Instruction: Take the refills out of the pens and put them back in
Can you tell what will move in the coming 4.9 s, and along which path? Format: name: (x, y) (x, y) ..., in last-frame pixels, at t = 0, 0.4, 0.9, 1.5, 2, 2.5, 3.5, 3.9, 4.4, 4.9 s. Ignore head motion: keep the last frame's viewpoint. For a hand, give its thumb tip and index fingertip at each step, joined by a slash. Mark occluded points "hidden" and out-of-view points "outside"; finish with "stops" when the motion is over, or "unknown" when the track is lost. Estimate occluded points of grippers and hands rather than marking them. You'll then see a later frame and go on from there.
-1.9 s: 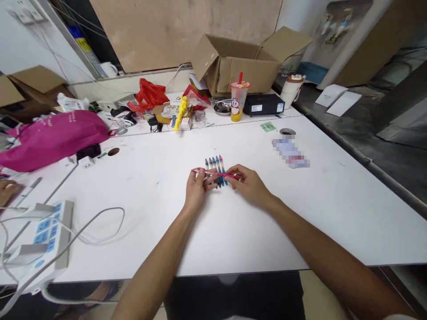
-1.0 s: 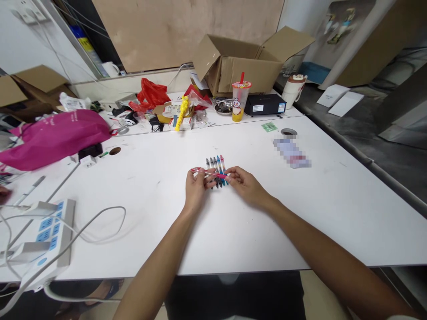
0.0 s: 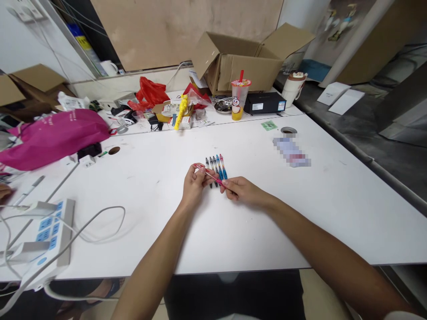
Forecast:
pink pen: (213, 178) (210, 179) (217, 172) (231, 167) stops
pink pen with blue grip: (223, 167) (223, 167) (223, 167) (223, 167) (223, 167) (223, 167) (226, 167) (223, 159) (211, 173) (214, 173)
left hand: (205, 166)/(204, 169) (205, 166)/(199, 163) (205, 167)/(198, 157) (221, 183)/(226, 171) (223, 186)/(226, 171) (221, 188)/(223, 171) (221, 188)/(221, 170) (205, 165)/(208, 162) (209, 166)/(211, 166) (208, 165)/(209, 170)
right hand: (222, 180)/(223, 194) (226, 174)/(225, 184) (223, 186)/(235, 196) (232, 176)/(237, 185) (227, 187)/(221, 169) (226, 184)/(221, 174) (233, 172)/(227, 168) (237, 168)/(232, 163) (224, 174)/(221, 189) (225, 178)/(223, 176)

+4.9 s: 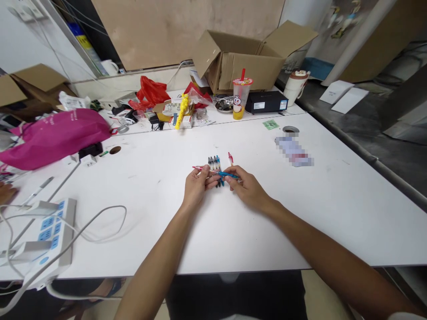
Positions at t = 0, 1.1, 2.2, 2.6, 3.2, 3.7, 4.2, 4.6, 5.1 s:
pink pen with blue grip: (216, 172) (197, 169) (189, 166) (192, 166) (205, 169) (199, 169) (209, 171) (218, 173) (215, 173)
red ink refill: hidden (213, 167) (223, 166) (224, 168) (222, 172) (217, 170) (220, 172) hidden hidden
left hand: (210, 164)/(210, 170) (191, 163)/(195, 168) (188, 159)/(192, 165) (191, 159)/(195, 165) (208, 163)/(208, 169) (201, 162)/(201, 167) (208, 164)/(207, 169) (212, 166)/(211, 169) (211, 166)/(208, 169)
right hand: (227, 178)/(224, 175) (244, 161)/(245, 161) (235, 167)/(235, 175) (235, 166)/(239, 178) (233, 170)/(231, 180) (231, 174)/(229, 172) (230, 176)/(227, 171) (228, 179)/(226, 174) (228, 177)/(228, 178)

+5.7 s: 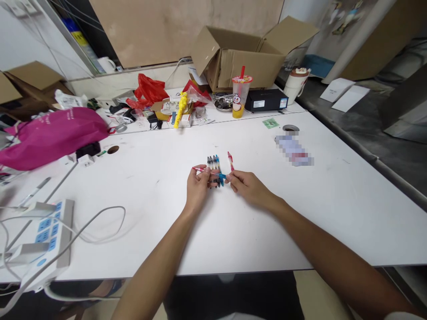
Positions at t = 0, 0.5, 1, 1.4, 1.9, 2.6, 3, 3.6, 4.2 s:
pink pen with blue grip: (213, 174) (212, 174) (212, 179) (228, 164) (229, 167) stops
left hand: (211, 166)/(208, 168) (208, 167)/(198, 159) (208, 167)/(201, 158) (207, 165)/(201, 158) (211, 169)/(212, 169) stops
right hand: (227, 177)/(227, 185) (224, 178)/(224, 179) (223, 188)/(232, 194) (229, 178)/(240, 190) (227, 179)/(235, 191) (224, 181)/(216, 176) (233, 170)/(227, 164) (225, 174)/(219, 186) (225, 178)/(226, 180)

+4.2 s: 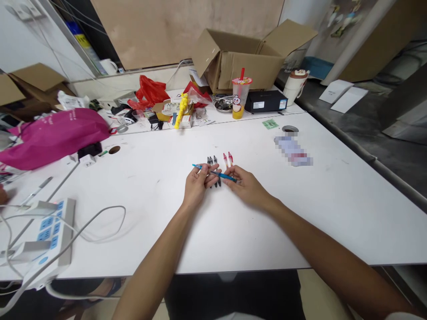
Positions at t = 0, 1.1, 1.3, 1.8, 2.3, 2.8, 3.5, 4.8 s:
blue pen: (215, 172) (197, 168) (194, 168) (200, 168) (191, 166) (202, 169) (207, 171) (212, 173)
left hand: (208, 164)/(209, 167) (192, 162)/(195, 167) (190, 162)/(194, 166) (200, 162)/(202, 167) (191, 160)/(192, 165) (204, 163)/(203, 168) (205, 163)/(203, 167) (208, 166)/(206, 170)
right hand: (224, 178)/(226, 180) (239, 164)/(239, 163) (243, 162)/(248, 161) (229, 171)/(229, 173) (234, 166)/(236, 173) (236, 165)/(231, 175) (229, 176)/(223, 173) (226, 177)/(227, 189)

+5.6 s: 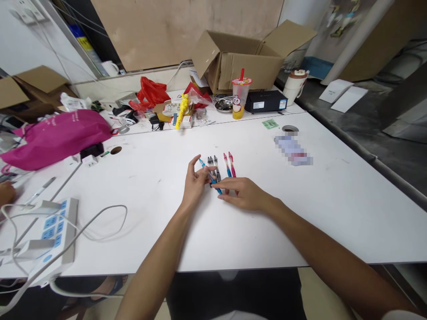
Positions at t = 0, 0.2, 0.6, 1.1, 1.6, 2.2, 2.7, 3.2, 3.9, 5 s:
blue pen: (210, 176) (219, 168) (223, 167) stops
left hand: (208, 166)/(202, 157) (205, 164)/(200, 157) (207, 167)/(210, 168) (208, 167)/(211, 170) (209, 167)/(210, 170) (208, 167)/(210, 170) (201, 161)/(205, 162) (207, 164)/(209, 166) stops
right hand: (221, 197)/(210, 187) (222, 187)/(215, 177) (222, 184)/(218, 179) (224, 185)/(221, 179) (223, 186)/(220, 175) (223, 176)/(219, 173) (229, 176)/(225, 175) (224, 178)/(227, 187) (224, 181)/(225, 188) (227, 174)/(225, 173)

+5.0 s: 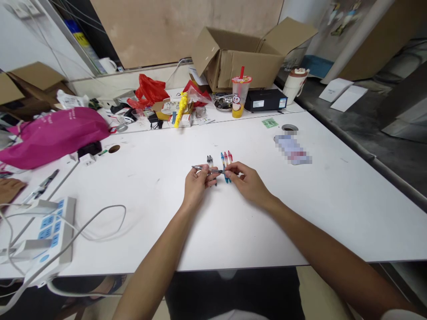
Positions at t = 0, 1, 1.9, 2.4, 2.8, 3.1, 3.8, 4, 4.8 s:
black pen: (213, 171) (195, 166) (188, 165) (192, 166) (204, 168) (199, 166) (211, 170) stops
black ink refill: hidden (213, 166) (222, 164) (221, 166) (222, 171) (217, 168) (219, 172) hidden hidden
left hand: (209, 164)/(209, 168) (193, 160)/(195, 164) (187, 159)/(188, 159) (190, 160)/(192, 160) (206, 163)/(206, 165) (199, 161)/(199, 165) (208, 164)/(206, 166) (211, 165)/(210, 167) (209, 164)/(204, 165)
right hand: (227, 174)/(225, 172) (238, 163)/(232, 162) (232, 168)/(230, 167) (230, 170)/(228, 167) (227, 174)/(225, 172) (232, 167)/(226, 170) (227, 177)/(222, 172) (227, 175)/(225, 173) (227, 175)/(228, 178)

